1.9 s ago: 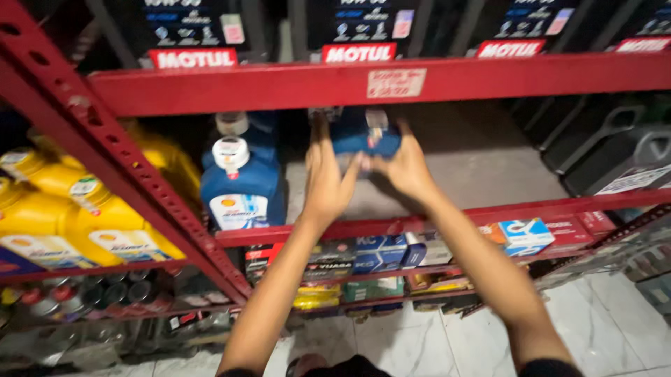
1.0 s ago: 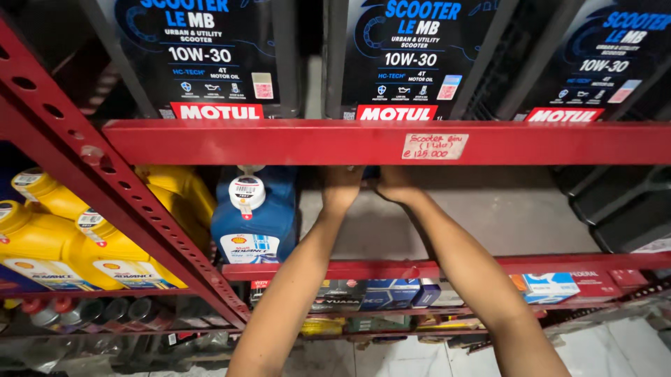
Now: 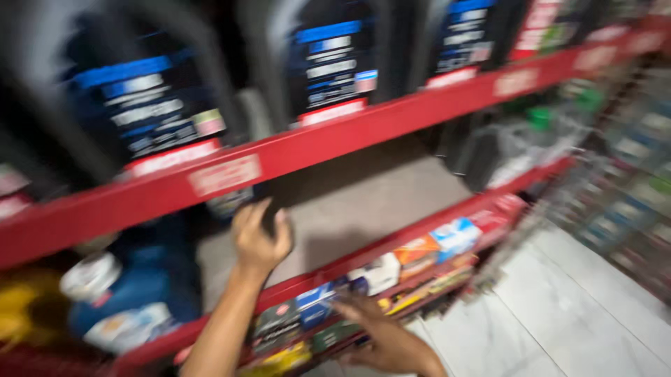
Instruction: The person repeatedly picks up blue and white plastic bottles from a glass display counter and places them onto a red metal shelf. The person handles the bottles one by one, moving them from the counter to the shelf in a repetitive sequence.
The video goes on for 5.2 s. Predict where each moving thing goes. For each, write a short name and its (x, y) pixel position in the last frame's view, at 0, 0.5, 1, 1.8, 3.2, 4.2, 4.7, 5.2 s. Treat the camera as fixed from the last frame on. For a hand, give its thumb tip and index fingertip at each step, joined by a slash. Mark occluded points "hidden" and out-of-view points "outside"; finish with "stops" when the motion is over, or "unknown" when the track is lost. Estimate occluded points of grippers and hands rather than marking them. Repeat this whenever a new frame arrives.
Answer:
blue Shell oil bottle: hidden hidden hidden hidden outside outside outside (396, 320)
left hand: (282, 211)/(268, 199) (390, 374)/(391, 361) outside outside outside outside outside (352, 322)/(378, 299)
right hand: (342, 362)/(331, 303) outside/(436, 361) outside outside unknown

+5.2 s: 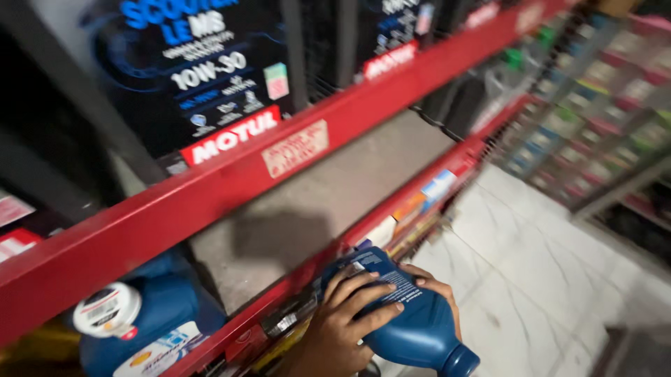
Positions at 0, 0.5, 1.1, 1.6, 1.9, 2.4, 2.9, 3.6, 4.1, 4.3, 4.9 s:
blue Shell oil bottle: (404, 314) (283, 197) (233, 189) (236, 188) (269, 196) stops
left hand: (369, 337)/(396, 309) (285, 221)/(233, 194) (237, 199)/(179, 186) (253, 204)/(187, 193) (334, 296)/(334, 291) (423, 336)/(424, 331) outside outside outside outside outside
right hand: (401, 317)/(419, 286) (305, 204)/(299, 171) (245, 204)/(249, 156) (266, 205)/(261, 173) (371, 257)/(357, 220) (475, 346)/(486, 342) outside outside outside outside outside

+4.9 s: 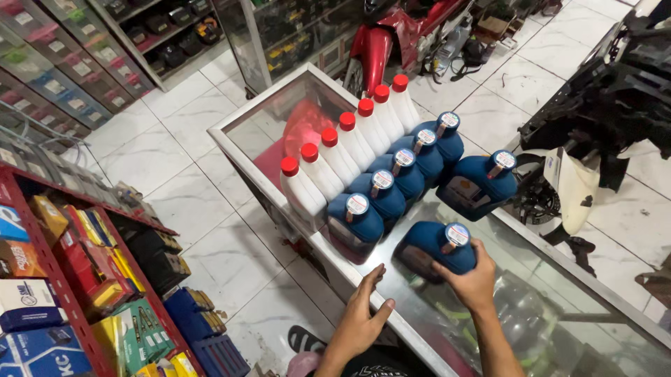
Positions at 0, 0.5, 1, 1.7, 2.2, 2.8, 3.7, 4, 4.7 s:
blue Shell oil bottle: (435, 251) (353, 324) outside outside outside outside outside outside outside
left hand: (394, 301)/(383, 266) (363, 340)/(351, 304) outside/(220, 373) outside outside outside outside outside outside
right hand: (437, 263)/(460, 242) (386, 320)/(383, 279) (273, 356)/(261, 308) outside outside outside outside outside (118, 367)/(113, 346)

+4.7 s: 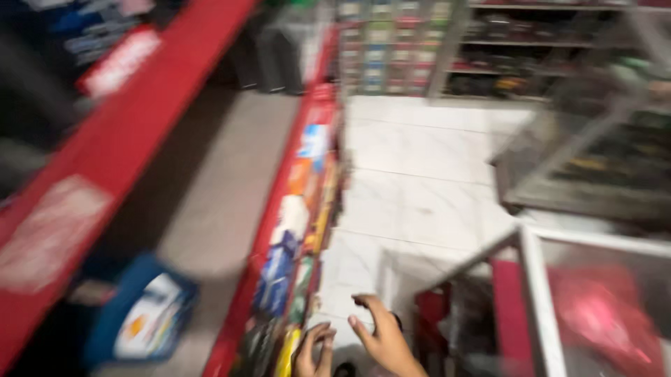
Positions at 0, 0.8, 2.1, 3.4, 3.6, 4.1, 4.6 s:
blue Shell oil bottle: hidden outside outside (377, 363) (339, 345) (235, 296) (152, 300)
left hand: (328, 339)/(324, 323) outside outside outside/(350, 347) outside/(298, 341) (257, 329)/(195, 316) (165, 326)/(89, 341)
right hand: (352, 321)/(357, 300) outside outside (395, 375)/(393, 340) (364, 352)/(360, 312) (254, 282)/(223, 249) (208, 272)/(182, 256)

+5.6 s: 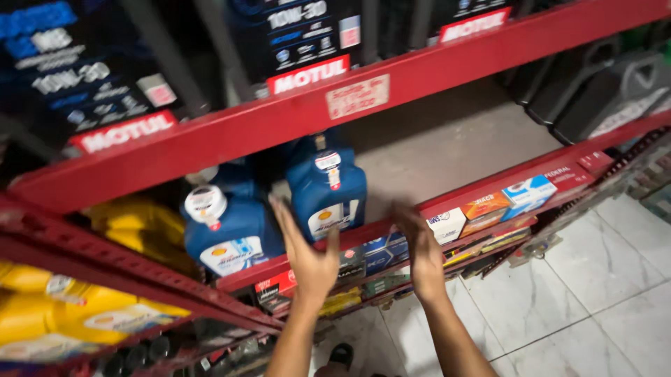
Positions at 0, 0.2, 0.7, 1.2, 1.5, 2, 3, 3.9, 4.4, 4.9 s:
blue Shell oil bottle: outside outside outside outside outside outside outside (471, 346) (440, 171) (366, 103)
left hand: (332, 229)/(280, 203) (360, 306)/(335, 295) (447, 358)/(460, 343) outside outside outside outside (439, 353)/(446, 302) (432, 209)/(388, 160) (434, 187)/(408, 146)
right hand: (424, 230)/(402, 208) (450, 258)/(429, 248) outside outside outside outside outside (453, 346)/(482, 308) (461, 190)/(464, 153) (372, 79)/(373, 53)

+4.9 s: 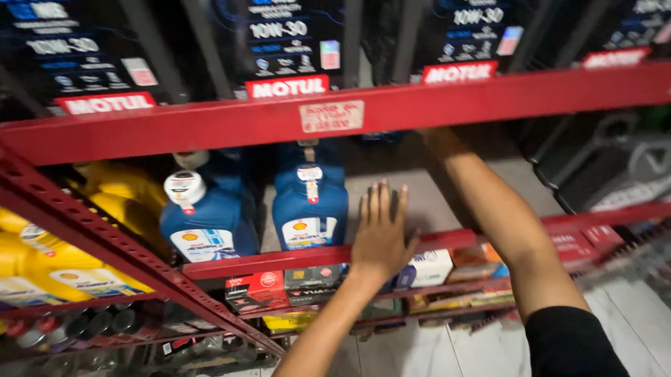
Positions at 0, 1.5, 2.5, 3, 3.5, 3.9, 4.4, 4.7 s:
left hand: (419, 232)/(401, 186) (452, 341)/(473, 319) outside outside outside outside outside outside
right hand: (393, 116)/(400, 92) (487, 360)/(499, 345) outside outside outside outside outside outside

